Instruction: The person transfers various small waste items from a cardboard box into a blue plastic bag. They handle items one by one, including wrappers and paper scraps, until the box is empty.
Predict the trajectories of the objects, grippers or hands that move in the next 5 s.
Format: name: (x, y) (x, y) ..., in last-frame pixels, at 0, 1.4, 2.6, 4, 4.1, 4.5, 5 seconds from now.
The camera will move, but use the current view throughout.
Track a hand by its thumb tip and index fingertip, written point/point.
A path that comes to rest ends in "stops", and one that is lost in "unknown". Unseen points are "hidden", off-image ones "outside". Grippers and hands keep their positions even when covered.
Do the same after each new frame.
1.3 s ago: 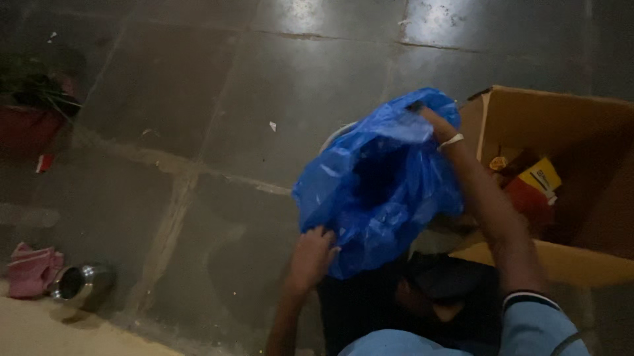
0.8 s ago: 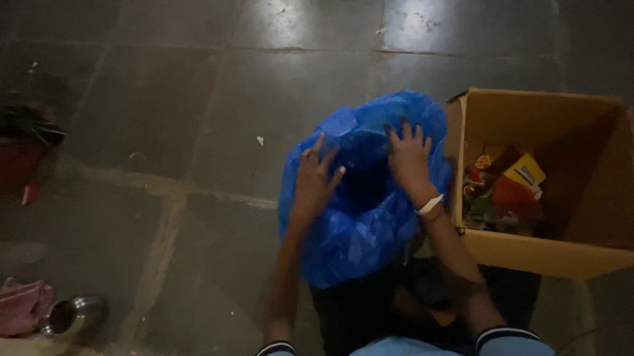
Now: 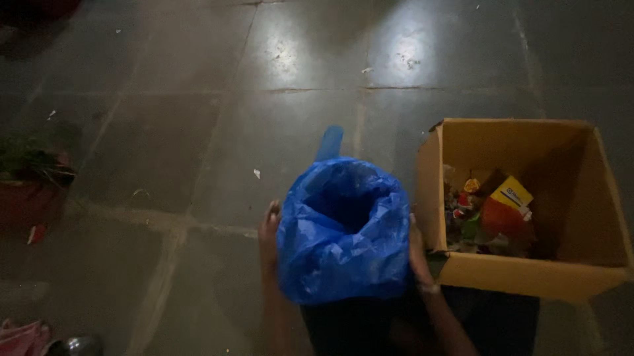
blue plastic bag: (345, 227) (343, 232) (360, 216) (332, 230) (331, 229) (360, 217) (360, 217)
left hand: (277, 215)/(275, 202) (357, 228)/(356, 227) (362, 229)/(358, 225) (357, 232)/(354, 229) (357, 235)/(355, 232) (379, 197)/(377, 192) (437, 197)/(424, 160)
right hand: (400, 227)/(395, 220) (339, 223)/(336, 210) (345, 249)/(345, 241) (383, 282)/(378, 257) (432, 290)/(442, 254) (500, 284)/(487, 267) (481, 302)/(480, 267)

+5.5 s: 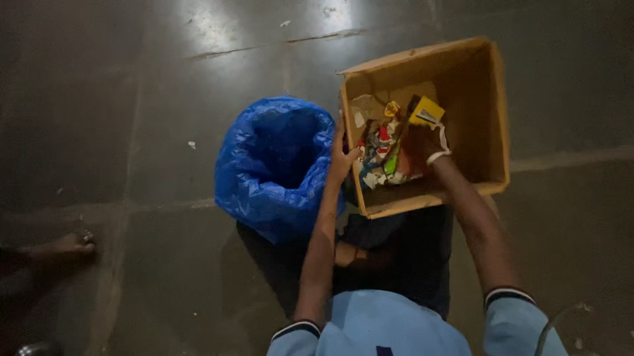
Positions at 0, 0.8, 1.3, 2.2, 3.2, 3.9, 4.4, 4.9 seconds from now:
flat silver foil wrapper: hidden (313, 126) (282, 170) (276, 171) (276, 171) hidden hidden hidden
yellow carton: (427, 113) (427, 113) (427, 113) (414, 149) (308, 168) (294, 178) stops
left hand: (358, 150)/(343, 114) (362, 152)/(350, 128) (360, 158)/(346, 127) (359, 156)/(342, 118) stops
right hand: (408, 145)/(408, 127) (372, 135)/(363, 118) (309, 161)/(295, 149) (442, 132)/(438, 123) (282, 183)/(287, 184) (362, 116)/(360, 111) (368, 154)/(370, 151) (415, 128)/(412, 125)

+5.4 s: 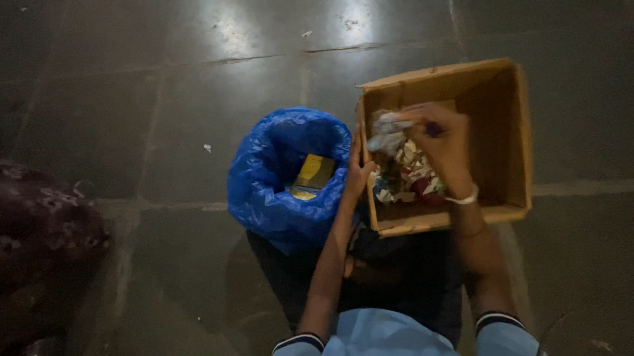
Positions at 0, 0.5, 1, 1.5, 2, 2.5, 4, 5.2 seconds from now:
crumpled silver and red wrapper: (386, 133) (315, 165) (313, 166) (313, 166) (313, 166) hidden hidden hidden
shiny yellow-green wrapper: hidden hidden hidden hidden (420, 149) (360, 134) (314, 168) hidden
small clear plastic scrap: hidden hidden hidden hidden hidden hidden (406, 135) (312, 171)
right hand: (405, 125)/(399, 113) (327, 152)/(316, 138) (436, 139)/(438, 134) (413, 154)/(415, 149) (429, 143)/(432, 139) (376, 130)/(377, 122) (415, 139)/(415, 135) (327, 152)/(323, 142)

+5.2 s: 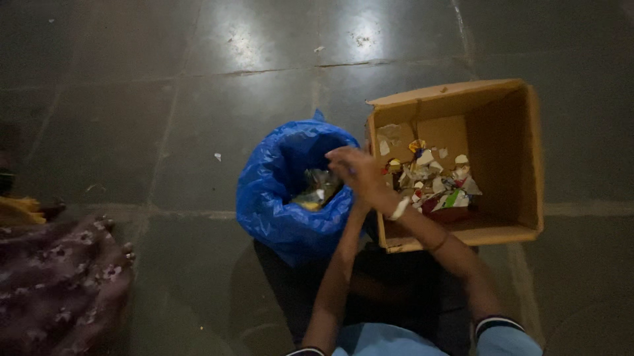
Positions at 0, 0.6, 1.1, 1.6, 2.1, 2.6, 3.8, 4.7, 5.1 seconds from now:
pale paper scrap: hidden hidden hidden hidden (401, 165) (415, 135) (320, 185) stops
clear plastic wrapper: hidden hidden hidden hidden hidden hidden hidden (390, 153) (378, 128)
right hand: (335, 162)/(332, 152) (420, 181)/(425, 175) (407, 180)/(407, 164) (394, 193)/(393, 178) (403, 176)/(407, 168) (420, 149)/(420, 142) (367, 154)/(362, 148) (388, 164)/(387, 155) (388, 140)/(388, 133)

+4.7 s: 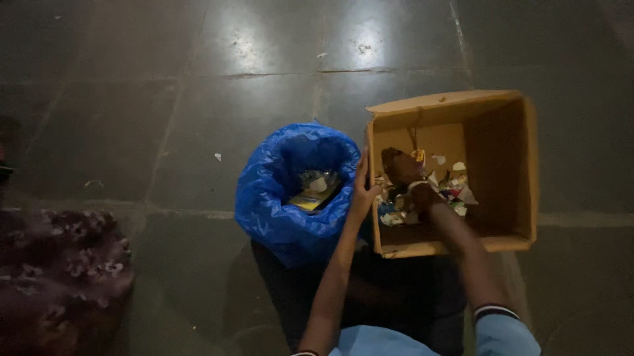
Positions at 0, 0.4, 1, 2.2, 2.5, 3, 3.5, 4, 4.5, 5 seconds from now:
clear plastic wrapper: (389, 156) (379, 129) (302, 185) (302, 185) (302, 185) hidden hidden hidden hidden hidden
crumpled yellow and white wrapper: hidden hidden hidden (409, 159) (404, 159) (303, 180) stops
orange and purple candy wrapper: (418, 157) (418, 157) (418, 157) hidden hidden hidden hidden (418, 160) (352, 148) (315, 207)
left hand: (378, 187)/(366, 149) (380, 189)/(367, 155) (380, 192)/(368, 162) (380, 187)/(368, 149) (383, 186)/(370, 149) (380, 184)/(366, 153) (384, 190)/(371, 152) (382, 188)/(369, 151) (382, 184)/(370, 157) (383, 184)/(375, 162)
right hand: (387, 166)/(387, 158) (389, 142)/(389, 135) (350, 177)/(339, 168) (410, 160)/(410, 150) (414, 154)/(411, 145) (387, 146)/(382, 142) (412, 162)/(413, 160) (420, 156)/(422, 153) (366, 149)/(367, 145) (365, 172)/(361, 158)

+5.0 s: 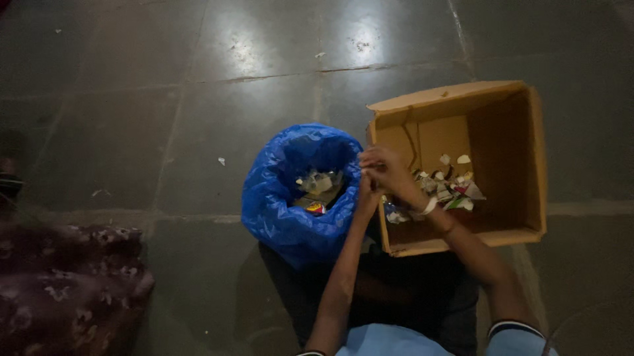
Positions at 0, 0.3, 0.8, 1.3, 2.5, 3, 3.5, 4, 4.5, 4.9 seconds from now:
crumpled white and silver wrapper: hidden hidden (396, 175) (433, 152) (313, 179) (318, 184) stops
brown and green cardboard scrap: hidden hidden hidden hidden hidden hidden hidden (421, 161) (430, 138) (327, 150)
left hand: (384, 182)/(376, 160) (386, 183)/(372, 148) (387, 184)/(373, 148) (386, 186)/(372, 149) (387, 184)/(377, 160) (386, 183)/(371, 149) (384, 184)/(370, 149) (384, 184)/(369, 146) (385, 185)/(369, 148) (389, 178)/(371, 157)
right hand: (365, 171)/(360, 157) (398, 153)/(396, 149) (388, 183)/(381, 171) (438, 147)/(438, 157) (317, 156)/(311, 143) (409, 138)/(411, 130) (384, 202)/(385, 186) (424, 158)/(420, 146) (448, 137)/(450, 125) (355, 153)/(353, 144)

